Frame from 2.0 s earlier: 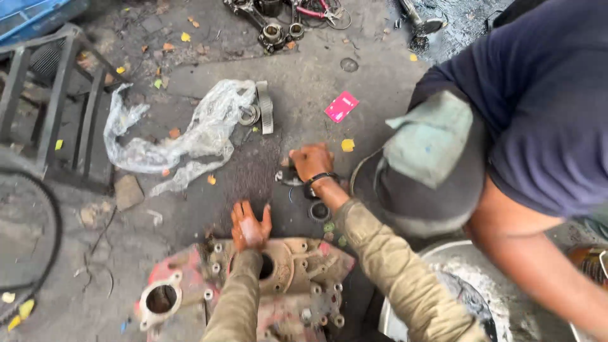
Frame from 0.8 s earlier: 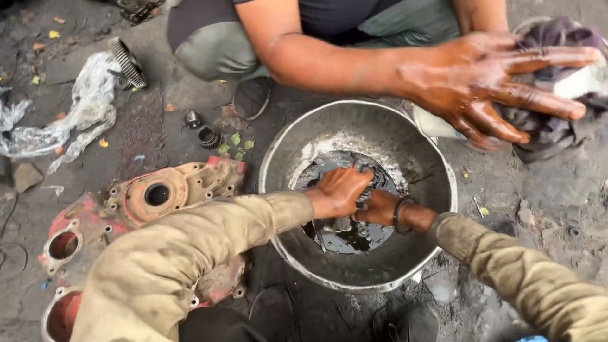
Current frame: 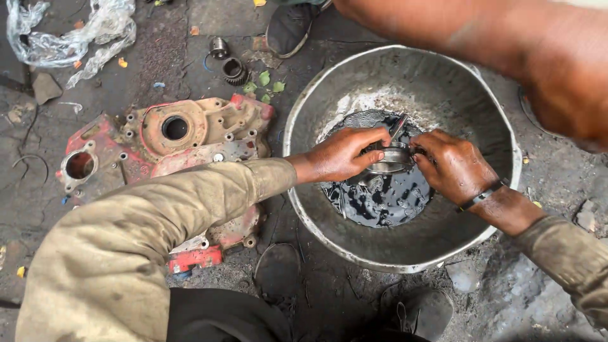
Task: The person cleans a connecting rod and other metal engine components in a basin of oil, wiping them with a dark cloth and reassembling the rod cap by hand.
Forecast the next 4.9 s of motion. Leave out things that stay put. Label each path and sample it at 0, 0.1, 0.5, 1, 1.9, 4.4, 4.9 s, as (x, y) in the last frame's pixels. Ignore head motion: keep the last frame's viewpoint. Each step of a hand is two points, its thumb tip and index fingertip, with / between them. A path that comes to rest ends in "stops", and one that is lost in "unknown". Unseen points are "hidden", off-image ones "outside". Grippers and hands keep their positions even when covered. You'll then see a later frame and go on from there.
steel connecting rod: (390, 160) (388, 161) (385, 158) (384, 157) (413, 138) hidden hidden
left hand: (381, 157)/(385, 144) (377, 157)/(380, 145) (370, 154)/(366, 143) (371, 151)/(369, 142) (588, 198)/(564, 179) (434, 267)/(421, 246) (390, 250)/(377, 228)
right hand: (417, 159)/(413, 144) (420, 161)/(411, 145) (410, 150)/(415, 142) (416, 157)/(413, 134) (437, 151)/(431, 137) unknown

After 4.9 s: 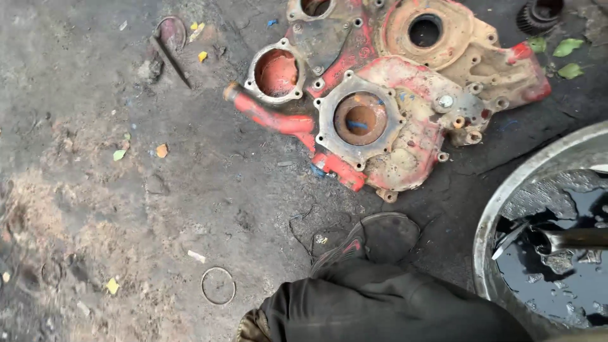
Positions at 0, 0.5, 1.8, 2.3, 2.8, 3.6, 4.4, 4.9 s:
left hand: (538, 314)/(533, 280) (600, 323)/(600, 286) outside outside outside outside outside outside

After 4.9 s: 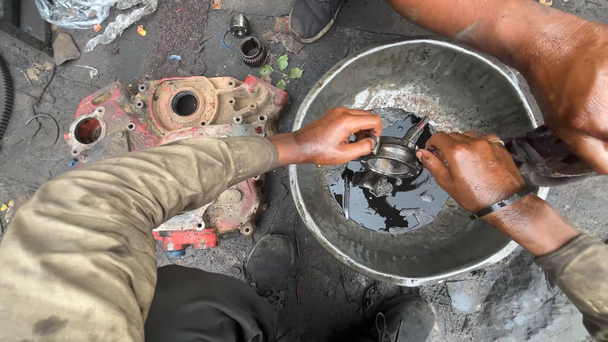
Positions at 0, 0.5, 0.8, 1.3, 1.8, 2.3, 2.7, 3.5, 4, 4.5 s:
left hand: (374, 148)/(373, 139) (375, 154)/(375, 143) (376, 159)/(379, 141) (377, 153)/(379, 136) (382, 155)/(376, 137) (379, 152)/(383, 134) (381, 156)/(376, 138) (380, 163)/(378, 150) (379, 159)/(383, 145) (382, 164)/(388, 147)
right hand: (422, 156)/(434, 151) (426, 165)/(435, 156) (425, 167)/(431, 149) (431, 163)/(435, 150) (430, 165)/(434, 148) (428, 161)/(428, 142) (428, 163)/(426, 143) (424, 170)/(436, 152) stops

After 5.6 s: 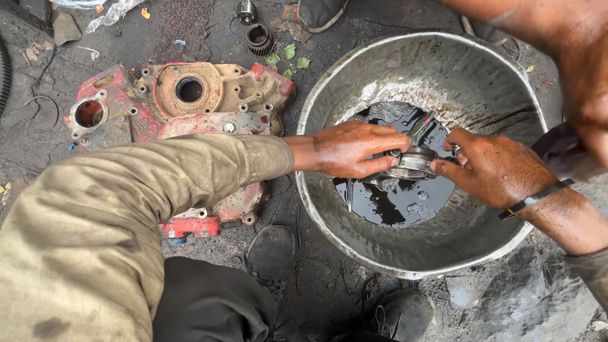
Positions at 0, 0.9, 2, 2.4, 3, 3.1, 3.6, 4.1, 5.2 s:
left hand: (394, 167)/(403, 152) (393, 175)/(398, 152) (391, 162)/(395, 148) (391, 168)/(397, 149) (396, 174)/(397, 151) (397, 174)/(396, 151) (408, 183)/(398, 161) (424, 173)/(400, 156) (411, 171)/(398, 148)
right hand: (440, 171)/(452, 152) (440, 180)/(439, 154) (442, 169)/(453, 151) (442, 172)/(452, 152) (441, 179)/(443, 153) (437, 180)/(446, 152) (433, 183)/(446, 163) (441, 180)/(446, 150) (446, 165)/(452, 145)

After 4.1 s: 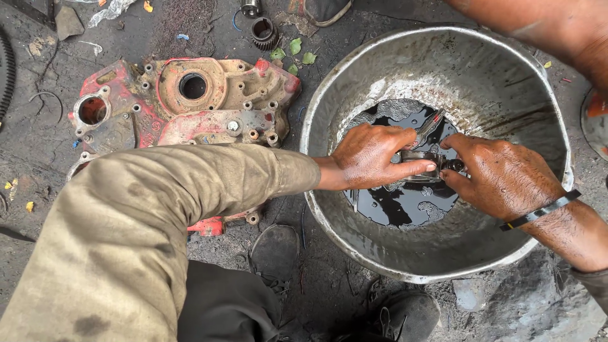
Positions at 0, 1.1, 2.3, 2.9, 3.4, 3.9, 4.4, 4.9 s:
left hand: (430, 172)/(405, 153) (417, 169)/(403, 145) (409, 167)/(410, 147) (402, 167)/(405, 152) (401, 174)/(407, 160) (402, 173)/(402, 155) (402, 175)/(399, 150) (399, 167)/(404, 149)
right hand: (448, 178)/(452, 147) (452, 163)/(459, 142) (452, 161)/(459, 140) (453, 168)/(463, 150) (451, 170)/(462, 153) (445, 176)/(452, 154) (443, 168)/(444, 148) (451, 165)/(454, 143)

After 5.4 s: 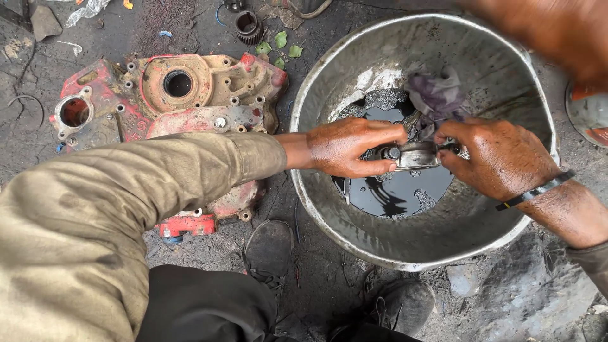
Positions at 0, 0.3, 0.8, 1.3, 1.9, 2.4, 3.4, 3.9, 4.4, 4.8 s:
left hand: (393, 169)/(398, 146) (397, 169)/(393, 147) (400, 169)/(390, 147) (393, 174)/(393, 146) (386, 178)/(394, 155) (386, 175)/(403, 155) (395, 174)/(419, 149) (401, 161)/(425, 134) (399, 156)/(435, 121) (402, 159)/(438, 132)
right hand: (443, 158)/(445, 136) (439, 157)/(451, 137) (439, 163)/(444, 142) (438, 166)/(438, 134) (441, 171)/(442, 143) (443, 167)/(443, 142) (432, 169)/(430, 137) (443, 163)/(441, 135) stops

